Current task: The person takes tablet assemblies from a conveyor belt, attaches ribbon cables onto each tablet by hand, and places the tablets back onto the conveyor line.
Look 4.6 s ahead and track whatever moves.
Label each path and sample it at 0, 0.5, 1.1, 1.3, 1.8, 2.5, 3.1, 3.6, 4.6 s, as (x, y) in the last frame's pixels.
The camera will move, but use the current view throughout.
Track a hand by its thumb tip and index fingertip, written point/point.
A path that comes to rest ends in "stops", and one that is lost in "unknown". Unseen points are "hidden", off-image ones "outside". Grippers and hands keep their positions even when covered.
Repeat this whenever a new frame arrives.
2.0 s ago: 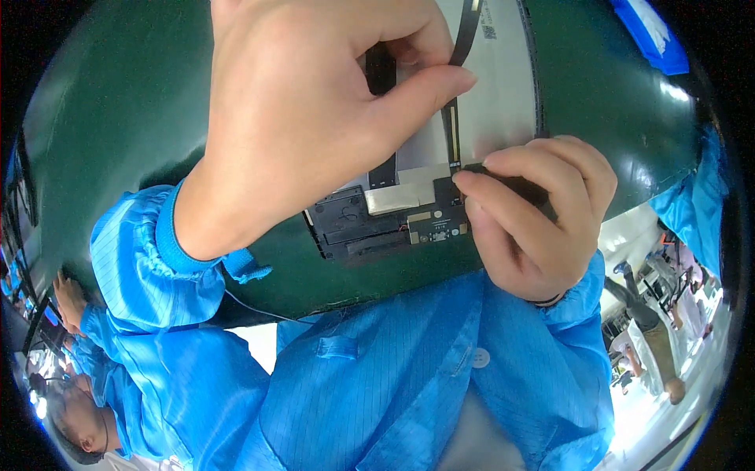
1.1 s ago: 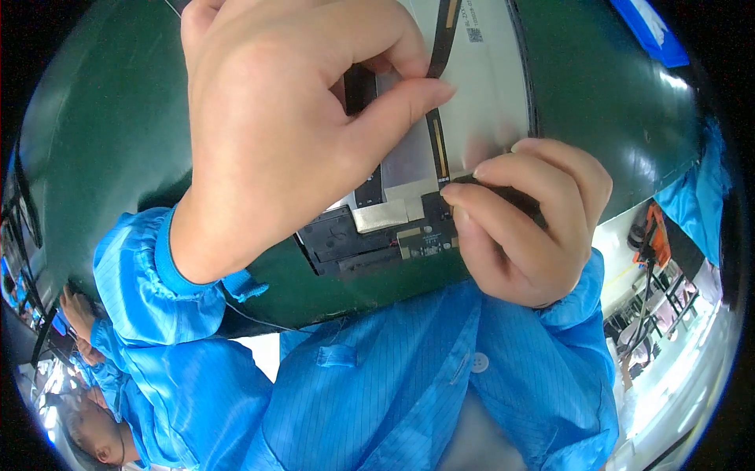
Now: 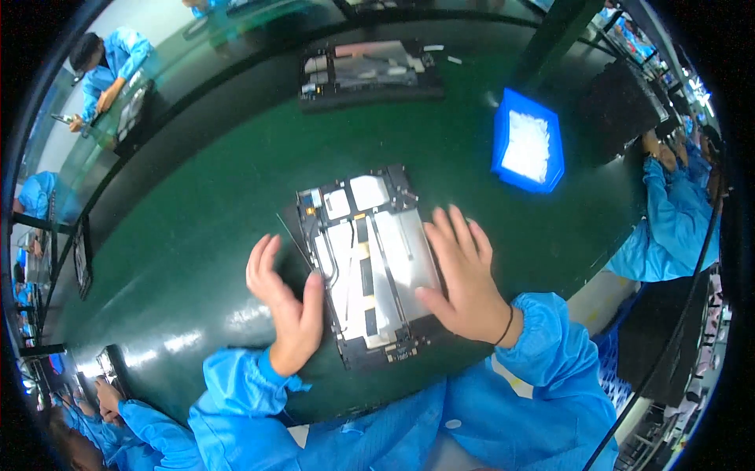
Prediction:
tablet assembly: (368, 261) (309, 214) (168, 207) stops
tablet assembly: (369, 71) (369, 71) (369, 71) (359, 73) (356, 68) (233, 174) (376, 263) (381, 271) (384, 269)
wide black ribbon cable with gold bands: hidden (357, 67) (357, 67) (357, 67) (357, 67) (357, 67) (357, 67) (357, 67) (407, 320)
left hand: (315, 277)/(276, 239) (265, 239)/(256, 212) (276, 107)/(263, 115) (292, 89)/(267, 109) (296, 77)/(297, 79) (159, 197)/(166, 193) (304, 181)/(327, 163) (299, 185)/(302, 174) (384, 320)/(404, 334)
right hand: (423, 288)/(434, 226) (388, 218)/(381, 179) (427, 270)/(411, 242) (428, 269)/(413, 244) (421, 275)/(404, 257) (414, 286)/(394, 272) (507, 187)/(491, 183) (459, 223)/(441, 228) (423, 314)/(408, 307)

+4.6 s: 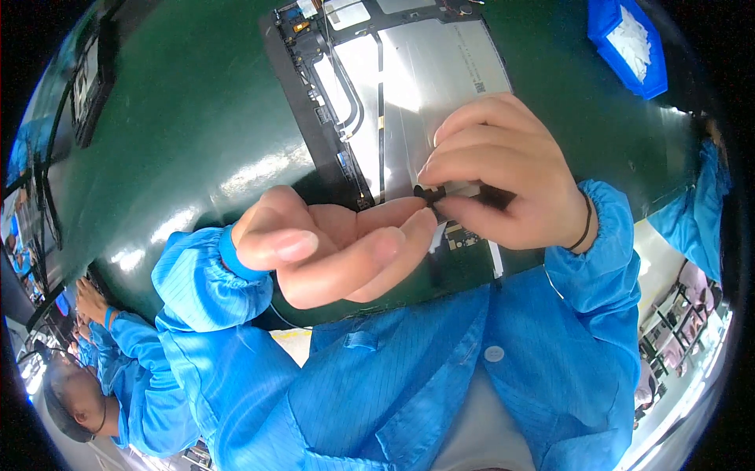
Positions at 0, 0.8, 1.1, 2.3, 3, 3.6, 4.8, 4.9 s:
narrow black ribbon cable: (497, 259) (497, 259) (497, 259) (472, 277) (443, 275) (413, 146) (396, 176) (373, 184)
wide black ribbon cable with gold bands: (427, 195) (418, 115) (407, 115) (337, 170) stops
left hand: (394, 193)/(425, 223) (412, 124)/(400, 108) (392, 115)/(373, 101) (456, 266)/(466, 257) (417, 312)/(431, 279) (402, 152)/(384, 139) (382, 179)/(368, 184) (368, 189)/(353, 195)

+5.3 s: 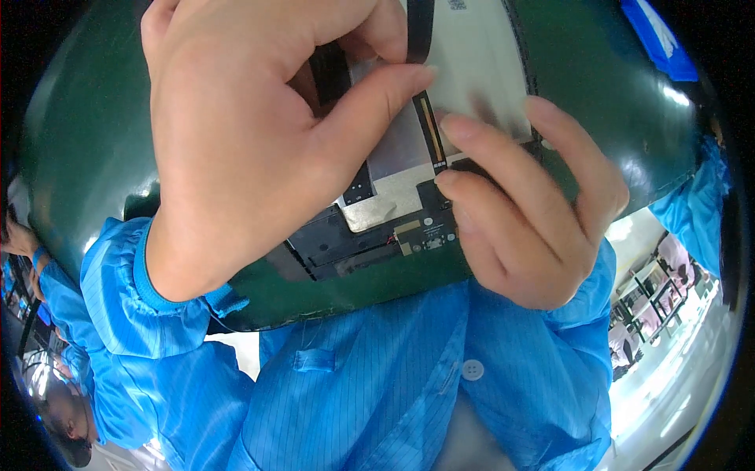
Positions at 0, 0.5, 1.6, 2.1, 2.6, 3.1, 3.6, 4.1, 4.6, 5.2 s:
narrow black ribbon cable: (418, 68) outside hidden hidden hidden hidden hidden hidden hidden hidden
right hand: (474, 194)/(460, 183) (541, 140)/(545, 92) unknown

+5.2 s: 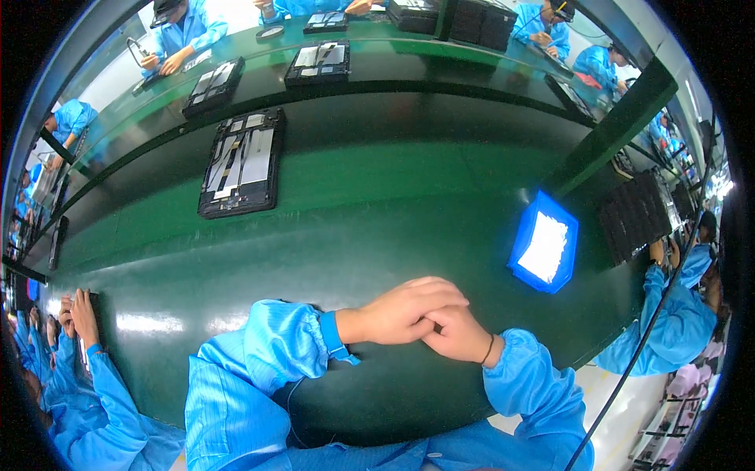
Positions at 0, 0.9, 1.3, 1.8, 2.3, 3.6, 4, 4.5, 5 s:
left hand: (431, 324)/(466, 301) (441, 314)/(473, 292) (456, 306)/(484, 284) unknown
right hand: (418, 330)/(412, 322) (428, 322)/(422, 313) (441, 316)/(436, 308) (451, 310)/(447, 304) (461, 310)/(457, 304) (480, 306)/(476, 300) (482, 305)/(478, 298) stops

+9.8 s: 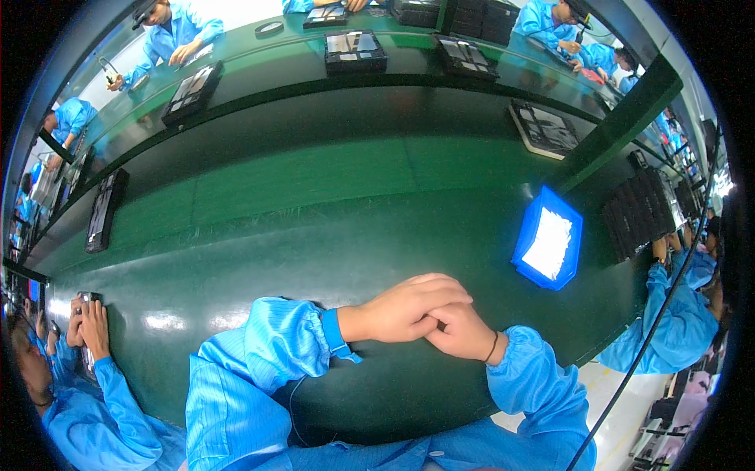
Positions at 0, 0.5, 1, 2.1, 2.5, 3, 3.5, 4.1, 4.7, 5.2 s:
tablet assembly: (544, 128) (544, 128) (544, 128) (544, 128) (544, 128) (544, 128) (544, 128) (488, 132) (463, 126) (345, 199)
right hand: (421, 329)/(414, 318) (420, 329)/(414, 320) (421, 330)/(414, 320) (420, 328)/(413, 318) (420, 327)/(413, 319) (424, 328)/(420, 319) (422, 331)/(414, 320) (401, 338)/(390, 333) (385, 336)/(373, 330) (414, 366)/(399, 367)

